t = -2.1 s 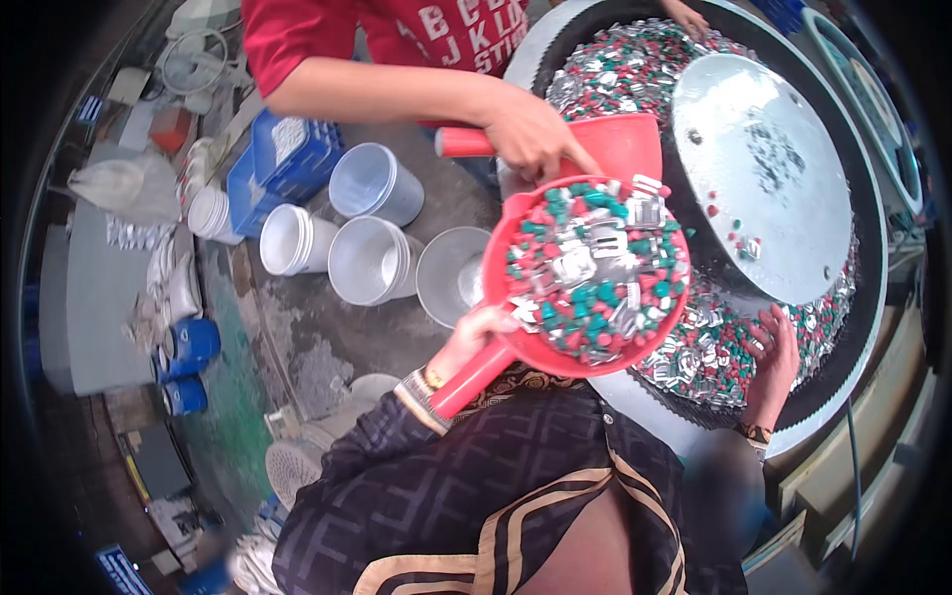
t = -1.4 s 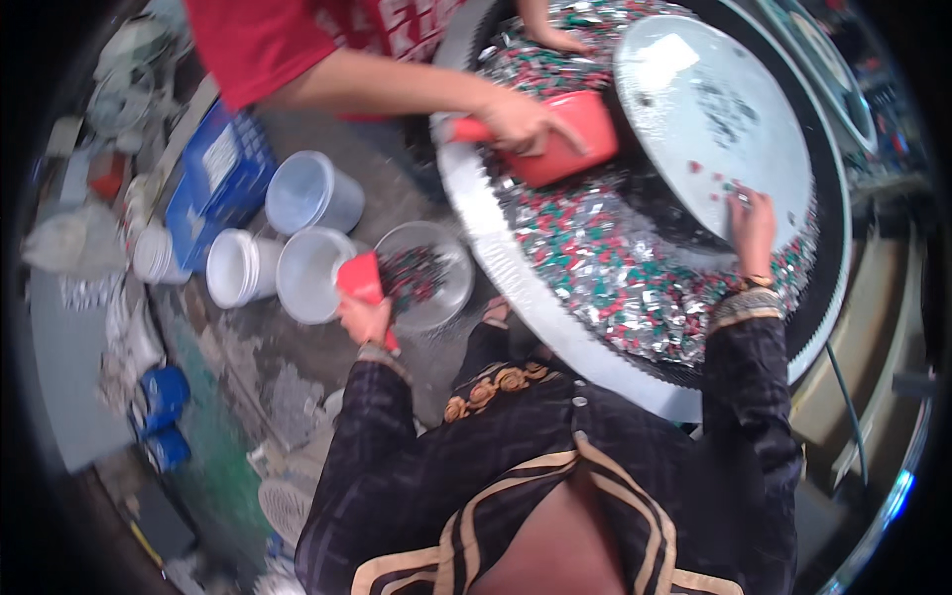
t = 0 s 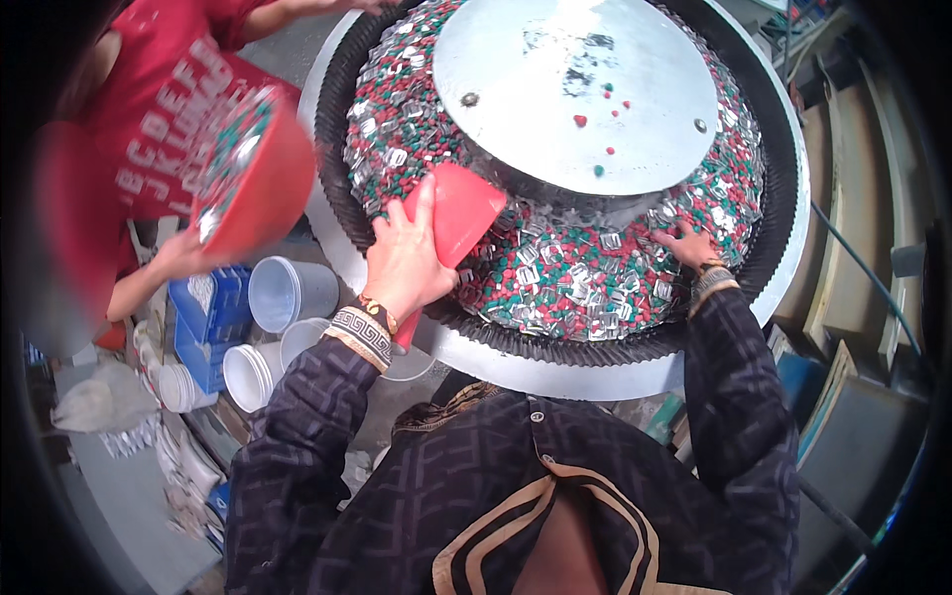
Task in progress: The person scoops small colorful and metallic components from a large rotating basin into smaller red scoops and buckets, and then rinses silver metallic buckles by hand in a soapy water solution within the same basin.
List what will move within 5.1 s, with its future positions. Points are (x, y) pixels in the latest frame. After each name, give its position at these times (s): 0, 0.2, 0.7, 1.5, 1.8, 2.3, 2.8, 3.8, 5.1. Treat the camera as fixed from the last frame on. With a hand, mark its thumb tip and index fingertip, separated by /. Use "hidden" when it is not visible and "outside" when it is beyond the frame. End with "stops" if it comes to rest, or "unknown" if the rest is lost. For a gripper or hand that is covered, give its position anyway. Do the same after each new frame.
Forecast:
red plastic scoop: (458, 216) (491, 232) (493, 236) (398, 308) (312, 371) (333, 358) (278, 366) (508, 241) (349, 324)
left hand: (441, 277)/(422, 180) (478, 280)/(453, 195) (507, 262)/(482, 222) (350, 372)/(362, 323) (301, 428)/(292, 394) (360, 375)/(312, 367) (267, 419)/(253, 382) (507, 281)/(473, 203) (317, 401)/(325, 349)
right hand: (655, 238)/(680, 217) (631, 250)/(658, 238) (508, 220)/(525, 211) (658, 225)/(646, 210) (665, 229)/(658, 214) (683, 239)/(680, 229) (694, 251)/(711, 237) (575, 246)/(596, 238) (645, 225)/(626, 213)

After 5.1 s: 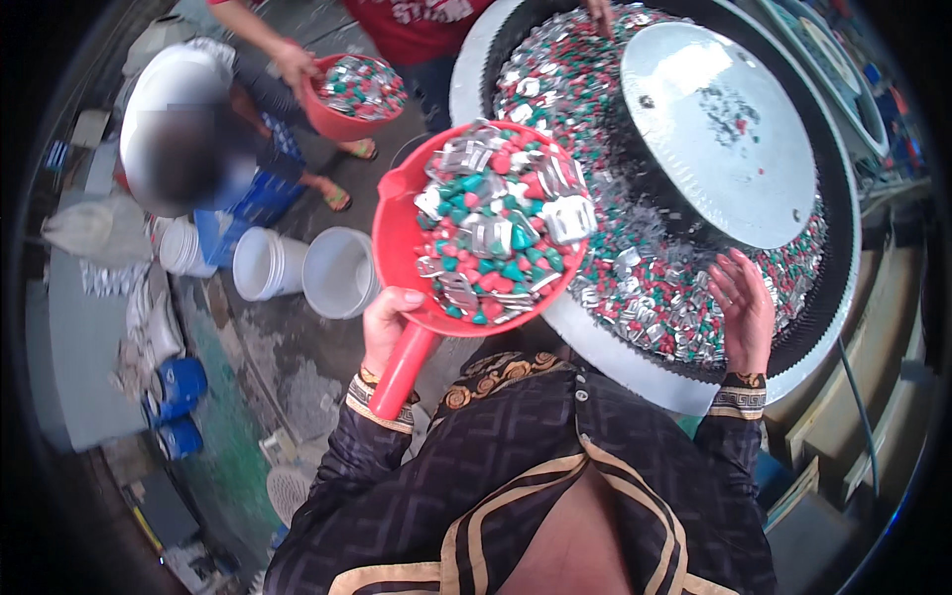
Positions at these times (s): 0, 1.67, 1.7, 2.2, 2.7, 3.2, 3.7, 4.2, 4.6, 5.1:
red plastic scoop: (482, 231) (603, 206) (607, 211) (616, 235) (639, 257) (609, 250) (395, 278) (398, 277) (462, 173) (634, 230)
left hand: (409, 292)/(433, 245) (565, 245)/(591, 161) (570, 250)/(598, 168) (603, 263)/(599, 198) (590, 250)/(604, 264) (530, 296)/(546, 268) (396, 305)/(348, 279) (414, 310)/(381, 269) (459, 252)/(380, 153) (600, 261)/(639, 195)
right hand: (750, 268)/(734, 253) (695, 303)/(716, 298) (691, 301)/(708, 299) (630, 237)/(632, 250) (738, 244)/(738, 218) (786, 306)/(781, 294) (775, 301)/(772, 292) (768, 324)/(769, 316) (757, 322)/(766, 322) (714, 313)/(733, 310)

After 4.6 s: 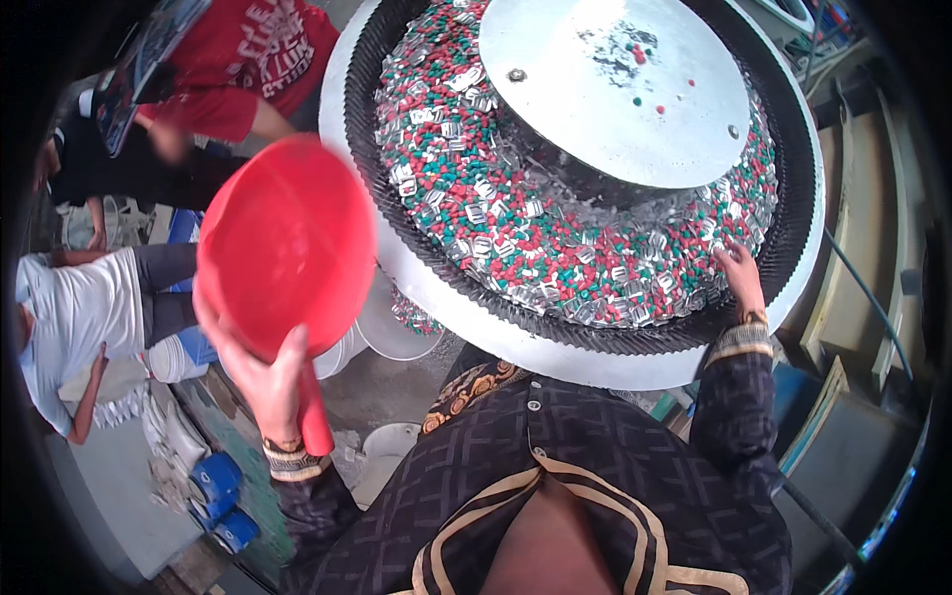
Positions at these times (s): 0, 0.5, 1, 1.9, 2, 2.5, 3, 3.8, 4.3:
red plastic scoop: (287, 248) (524, 210) (527, 223) (519, 250) (516, 248) (343, 339) (349, 326) (376, 450) (421, 479)
white perforated plastic bucket: (336, 353) (336, 353) (336, 353) (336, 353) (336, 353) (336, 353) (336, 353) (317, 330) (358, 380)
left hand: (309, 322)/(218, 264) (496, 257)/(516, 170) (528, 259)/(510, 181) (438, 295)/(462, 262) (437, 310)/(459, 265) (337, 393)/(315, 358) (377, 343)/(332, 323) (383, 470)/(385, 461) (426, 499)/(430, 489)
right hand: (716, 252)/(730, 246) (665, 258)/(690, 244) (589, 240)/(615, 254) (735, 211)/(699, 182) (755, 222)/(724, 198) (722, 226)/(700, 211) (524, 403)/(504, 380) (339, 350)/(354, 342) (397, 378)/(398, 368)

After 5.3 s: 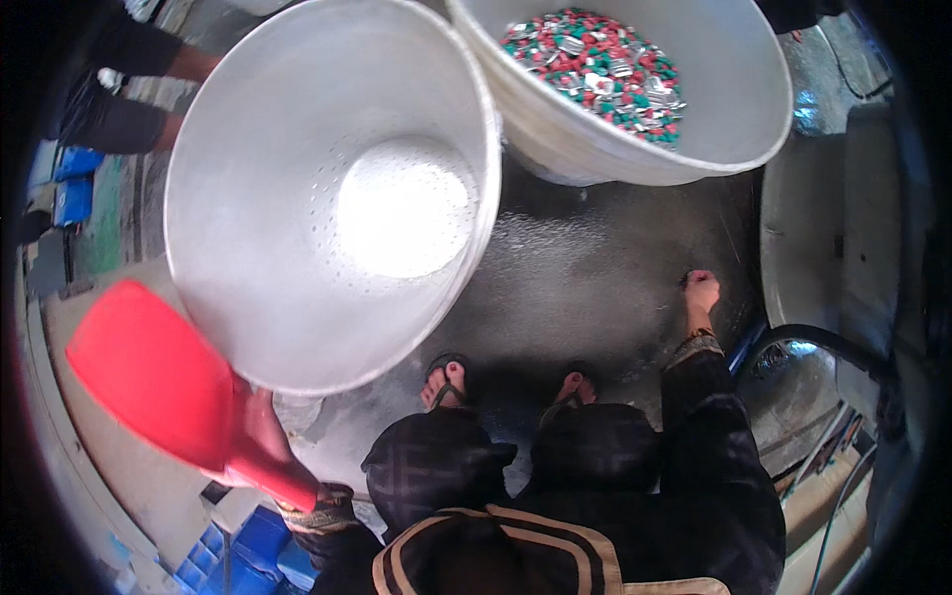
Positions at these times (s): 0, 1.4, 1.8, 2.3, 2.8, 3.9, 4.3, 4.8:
red plastic scoop: (159, 379) (141, 343) hidden hidden hidden hidden hidden hidden
left hand: (204, 431)/(192, 358) (139, 440)/(154, 389) unknown
right hand: (690, 272)/(691, 272) (282, 444)/(230, 404) unknown

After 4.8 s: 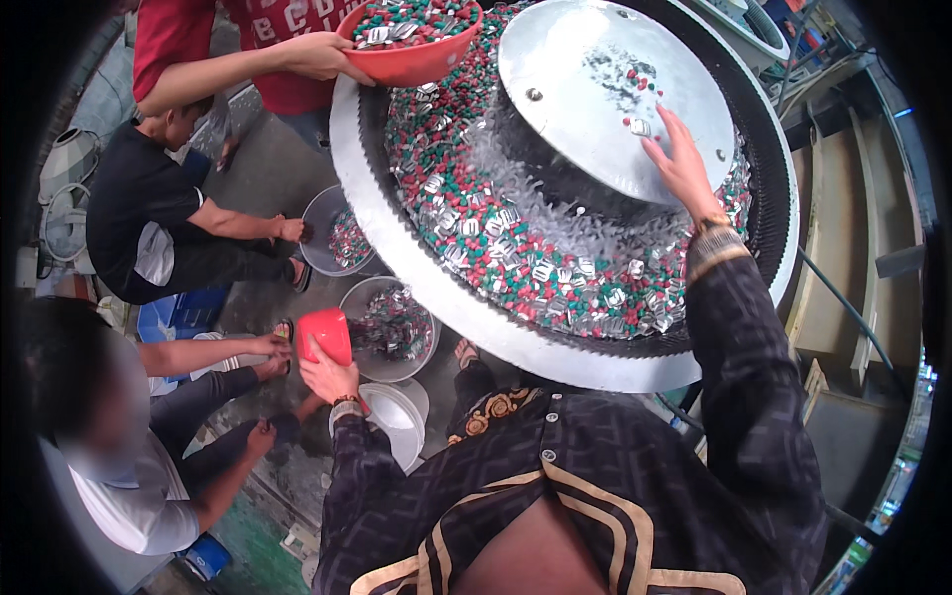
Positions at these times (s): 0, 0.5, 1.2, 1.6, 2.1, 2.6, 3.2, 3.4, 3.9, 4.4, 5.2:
red plastic scoop: (324, 339) (356, 208) (501, 215) (486, 224) (536, 231) (526, 259) (326, 356) (317, 364) (292, 354) (478, 190) (505, 204)
left hand: (344, 364)/(303, 338) (352, 298)/(260, 226) (499, 253)/(483, 177) (493, 244)/(461, 194) (477, 262)/(489, 225) (476, 329)/(478, 258) (327, 399)/(285, 377) (344, 377)/(291, 373) (326, 378)/(268, 360) (464, 235)/(413, 137) (487, 245)/(485, 162)
right hand: (645, 141)/(658, 112) (660, 243)/(668, 220) (578, 251)/(589, 262) (513, 215)/(533, 222) (640, 193)/(623, 141) (701, 221)/(685, 193) (712, 243)/(707, 222) (714, 246)/(713, 228) (700, 253)/(708, 244) (702, 154)/(710, 139) (621, 288)/(623, 277)

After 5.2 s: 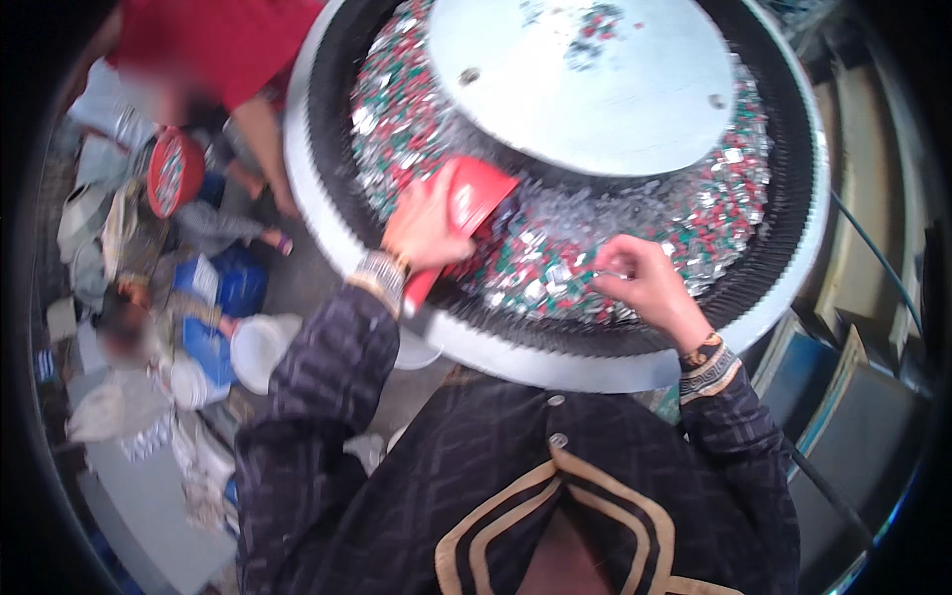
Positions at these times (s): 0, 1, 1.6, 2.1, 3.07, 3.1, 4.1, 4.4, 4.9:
red plastic scoop: (472, 199) (516, 216) (504, 222) (498, 250) (324, 360) (325, 358) (467, 205) (500, 228) (495, 236)
left hand: (459, 246)/(443, 159) (501, 260)/(496, 179) (508, 247)/(482, 196) (425, 290)/(444, 223) (347, 372)/(297, 367) (349, 371)/(300, 365) (457, 255)/(439, 169) (501, 259)/(471, 187) (494, 244)/(483, 204)
right hand: (599, 283)/(601, 271) (645, 237)/(673, 229) (530, 203)/(552, 203) (560, 177)/(571, 113) (735, 210)/(735, 203) (735, 212)/(735, 205) (653, 241)/(680, 219) (599, 238)/(620, 240) (518, 205)/(539, 206)

